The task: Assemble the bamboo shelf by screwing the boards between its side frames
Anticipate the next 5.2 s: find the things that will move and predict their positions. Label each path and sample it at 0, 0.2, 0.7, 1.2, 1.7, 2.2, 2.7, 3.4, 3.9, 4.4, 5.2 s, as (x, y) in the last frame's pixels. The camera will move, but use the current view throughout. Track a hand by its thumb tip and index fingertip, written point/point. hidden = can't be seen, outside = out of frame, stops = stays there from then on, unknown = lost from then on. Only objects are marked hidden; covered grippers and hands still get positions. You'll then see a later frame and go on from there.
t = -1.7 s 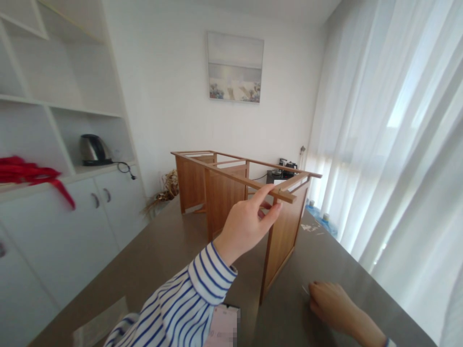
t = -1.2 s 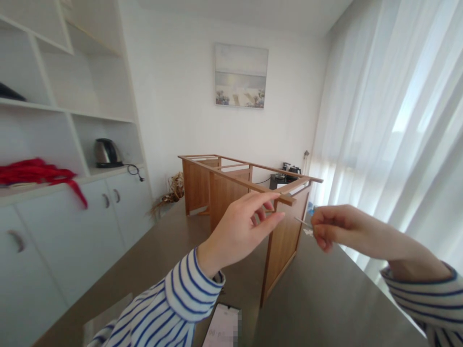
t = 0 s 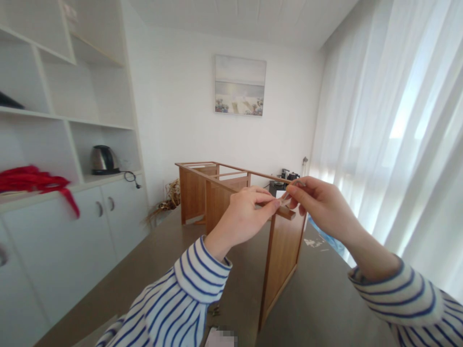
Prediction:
bamboo shelf assembly: (227, 197) (227, 196) (224, 198) (222, 200) (220, 200) (219, 200) (218, 199) (214, 201) (212, 203) (218, 202) (215, 204)
metal hex key: (285, 197) (283, 196) (279, 198) (277, 200) (276, 201) (275, 202) (275, 200) (277, 193) (273, 197) (280, 194) (276, 197)
left hand: (279, 202)/(282, 208) (277, 202)/(281, 207) (278, 221)/(278, 207) (279, 220)/(277, 207) (279, 219)/(276, 207) (278, 220)/(276, 207) (276, 219)/(275, 206) (274, 220)/(274, 207) (272, 223)/(272, 210) (278, 222)/(278, 209) (276, 224)/(276, 211)
right hand: (289, 188)/(287, 194) (284, 186)/(285, 194) (277, 189)/(280, 196) (274, 191)/(281, 198) (272, 191)/(279, 196) (273, 195)/(273, 203) (272, 197)/(272, 202) (279, 181)/(278, 190) (279, 187)/(271, 191) (274, 182)/(281, 192) (278, 188)/(268, 185)

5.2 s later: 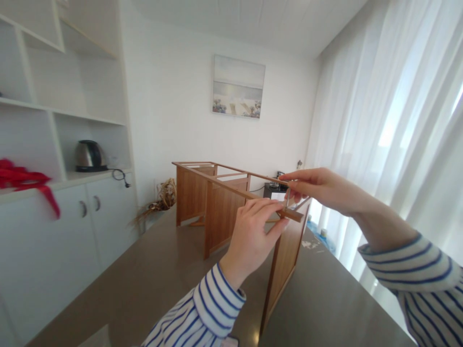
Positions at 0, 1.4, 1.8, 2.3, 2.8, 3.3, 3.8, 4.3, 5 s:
right hand: (289, 185)/(278, 183) (291, 179)/(281, 179) (285, 177)/(286, 184) (289, 175)/(291, 181) (288, 181)/(281, 179) (286, 184)/(282, 183) (288, 177)/(292, 183) (290, 175)/(276, 177) (282, 178)/(282, 191)

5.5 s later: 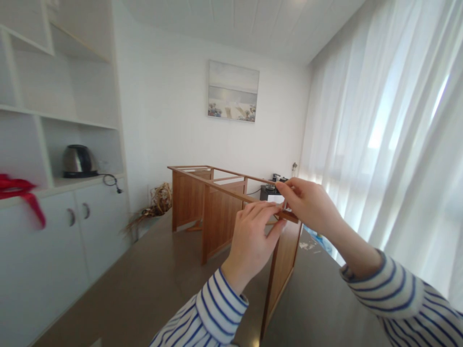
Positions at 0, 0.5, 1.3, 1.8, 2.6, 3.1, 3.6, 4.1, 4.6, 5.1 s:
right hand: (279, 185)/(284, 200) (285, 193)/(272, 186) (281, 191)/(286, 193) (282, 191)/(283, 192) (279, 192)/(271, 195) (277, 189)/(282, 199) (283, 183)/(282, 186) (287, 185)/(280, 186) (286, 185)/(293, 191) (289, 184)/(290, 193)

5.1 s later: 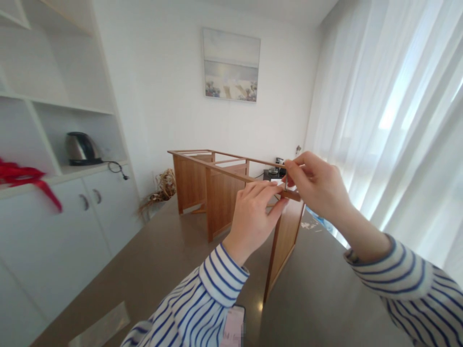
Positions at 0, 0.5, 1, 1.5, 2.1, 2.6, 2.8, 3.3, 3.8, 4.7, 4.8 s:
left hand: (285, 201)/(285, 191) (280, 204)/(280, 193) (290, 205)/(286, 192) (282, 207)/(282, 196) (281, 209)/(279, 197) stops
right hand: (289, 165)/(290, 175) (287, 168)/(279, 171) (288, 166)/(294, 177) (284, 167)/(282, 173) (284, 172)/(291, 175) (282, 174)/(287, 185) (283, 172)/(296, 187) (285, 169)/(296, 187) (280, 169)/(295, 188) stops

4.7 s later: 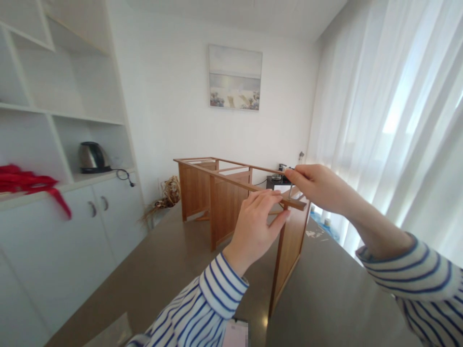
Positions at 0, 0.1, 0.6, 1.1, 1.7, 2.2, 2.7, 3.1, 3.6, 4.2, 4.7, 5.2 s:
bamboo shelf assembly: (231, 197) (231, 197) (231, 196) (231, 196) (232, 196) (231, 196) (230, 196) (231, 196) (233, 198) (232, 209) stops
metal hex key: (291, 187) (290, 186) (291, 187) (290, 186) (290, 186) (289, 187) (289, 188) (288, 189) (297, 221) (264, 278) (208, 313) (202, 310)
left hand: (287, 213)/(285, 200) (287, 214)/(285, 201) (287, 214)/(285, 202) (287, 213)/(285, 201) (286, 213)/(284, 201) (285, 212)/(283, 200) (285, 212)/(283, 200) (285, 213)/(284, 201) (280, 213)/(285, 200) (262, 301)/(271, 288) (206, 319)/(204, 330) (196, 321)/(195, 332)
right hand: (285, 173)/(303, 190) (287, 173)/(302, 191) (289, 175)/(307, 189) (289, 173)/(303, 189) (289, 174)/(304, 188) (290, 173)/(302, 189) (287, 178)/(290, 189) (285, 182)/(286, 185) (298, 212)/(295, 210) (264, 276)/(261, 274) (277, 290)/(275, 288) (281, 293)/(284, 278)

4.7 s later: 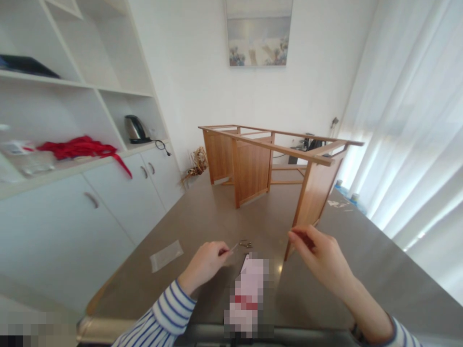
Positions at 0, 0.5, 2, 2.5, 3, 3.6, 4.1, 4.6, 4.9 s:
bamboo shelf assembly: (253, 167) (253, 167) (253, 161) (255, 151) (255, 154) (249, 177) (244, 184) (246, 183) (247, 182)
left hand: (232, 251)/(231, 258) (225, 252)/(224, 258) (246, 195)/(241, 189) (247, 183)/(247, 185) (244, 181)/(243, 184) (239, 184)/(240, 186) (238, 182)/(239, 185) (247, 191)/(245, 184) (241, 198)/(240, 202)
right hand: (293, 237)/(290, 236) (295, 242)/(300, 232) (300, 234)/(316, 214) (320, 219)/(333, 206) (345, 201)/(344, 197) (333, 187)/(329, 191) (322, 182)/(319, 188) unknown

